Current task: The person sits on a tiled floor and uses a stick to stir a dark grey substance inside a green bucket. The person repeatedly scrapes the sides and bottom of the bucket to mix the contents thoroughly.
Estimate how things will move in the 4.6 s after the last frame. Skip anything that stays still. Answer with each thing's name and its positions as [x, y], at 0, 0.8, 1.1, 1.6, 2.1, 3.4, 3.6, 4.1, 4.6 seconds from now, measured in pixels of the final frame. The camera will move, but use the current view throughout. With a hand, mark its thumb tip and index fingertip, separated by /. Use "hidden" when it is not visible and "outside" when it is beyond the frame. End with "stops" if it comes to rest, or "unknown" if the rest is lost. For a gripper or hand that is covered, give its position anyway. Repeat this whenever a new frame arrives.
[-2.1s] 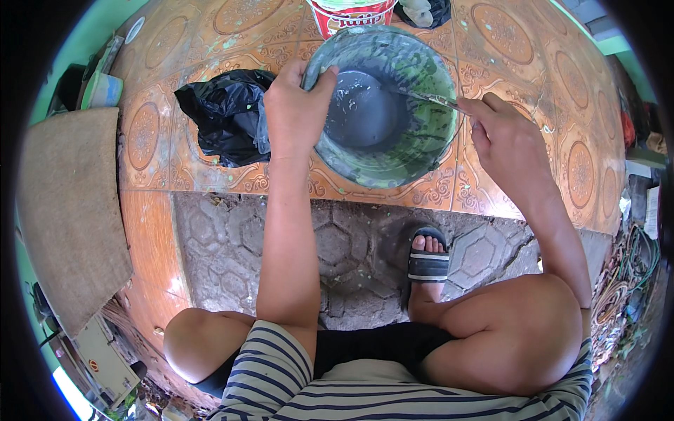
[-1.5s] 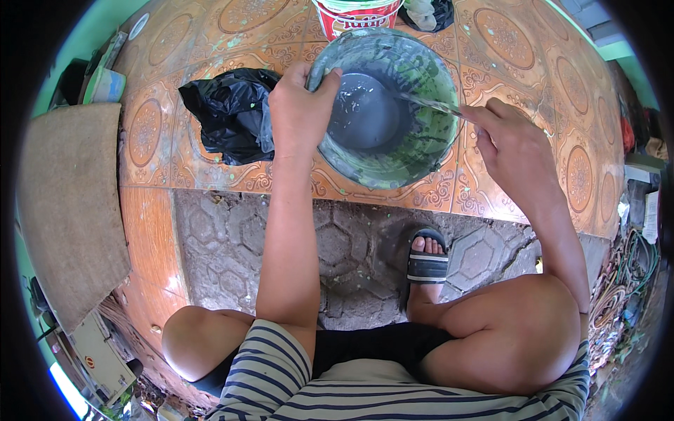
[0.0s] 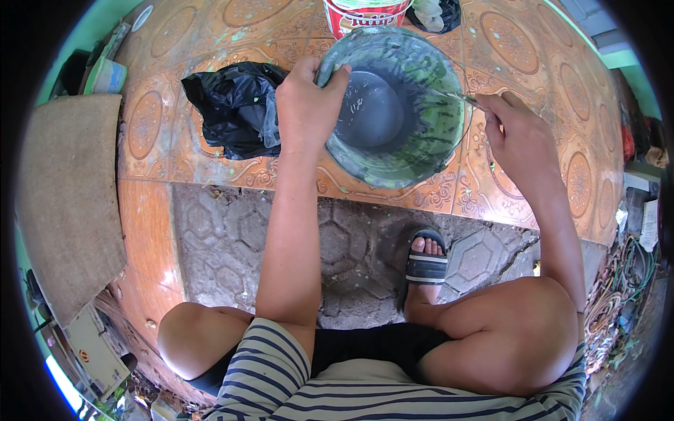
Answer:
green bucket: [389, 107] [388, 106] [387, 108] [387, 107] [386, 108] [376, 105] [381, 104] [367, 109] [372, 108]
long grey-coated stirring stick: [455, 96] [425, 146] [403, 157] [404, 159] [425, 105] [439, 90] [444, 91] [423, 101] [438, 102]
small pale-handled brush: hidden hidden hidden hidden hidden [321, 112] [328, 113] [311, 107] [315, 88]
left hand: [347, 69]/[326, 77] [342, 68]/[322, 79] [340, 69]/[321, 80] [340, 70]/[322, 79] [340, 70]/[321, 79] [321, 84]/[308, 93] [320, 87]/[299, 87] [306, 87]/[290, 87] [304, 65]/[292, 74]
right hand: [490, 114]/[484, 101] [465, 145]/[450, 128] [455, 150]/[441, 136] [452, 166]/[437, 152] [469, 132]/[456, 116] [508, 117]/[490, 106] [501, 120]/[485, 103] [484, 123]/[471, 108] [479, 129]/[470, 110]

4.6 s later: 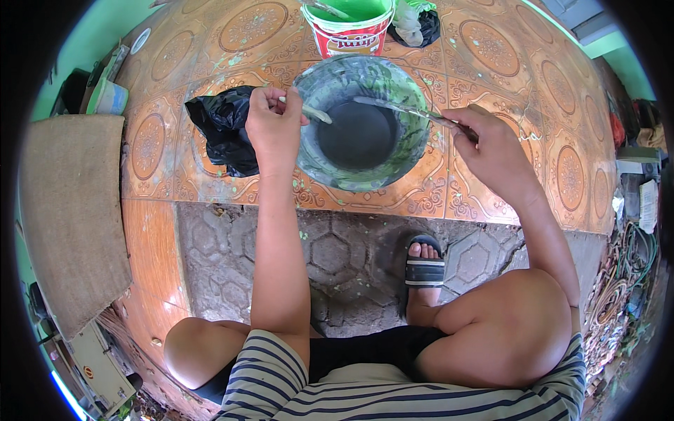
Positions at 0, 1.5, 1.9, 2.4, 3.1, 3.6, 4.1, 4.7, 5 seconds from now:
long grey-coated stirring stick: [417, 113] [398, 127] [398, 141] [413, 121] [396, 141] [393, 134] [415, 120] [414, 120] [407, 129]
small pale-handled brush: [306, 108] [314, 110] [314, 112] [313, 109] [313, 110] [321, 109] stops
left hand: [296, 88]/[285, 97] [299, 96]/[287, 100] [298, 96]/[286, 102] [299, 94]/[287, 98] [296, 93]/[285, 99] [306, 94]/[292, 98] [298, 96]/[285, 101] [285, 97]/[277, 103] [287, 98]/[277, 103]
right hand: [457, 133]/[447, 116] [434, 155]/[417, 131] [440, 169]/[423, 145] [453, 145]/[444, 130] [441, 169]/[423, 148] [436, 162]/[417, 138] [460, 147]/[448, 127] [453, 157]/[441, 130] [446, 161]/[433, 136]

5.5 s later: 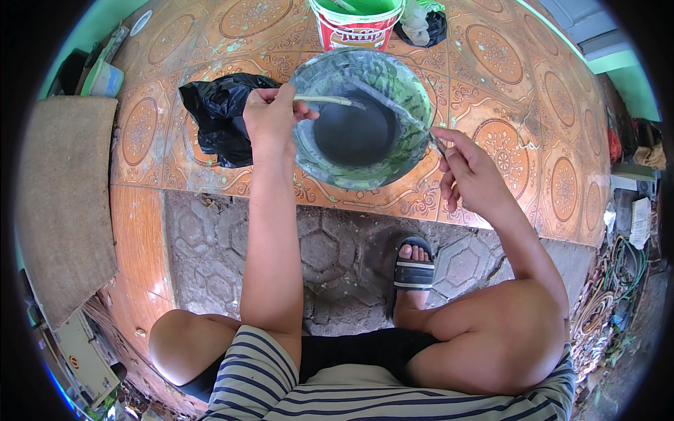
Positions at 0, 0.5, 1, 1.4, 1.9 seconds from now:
long grey-coated stirring stick: [414, 121] [415, 126] [417, 131] [431, 140] [419, 149]
right hand: [451, 154]/[434, 136] [463, 163]/[443, 143] [462, 164]/[443, 149] [466, 158]/[449, 144] [446, 168]/[429, 158]

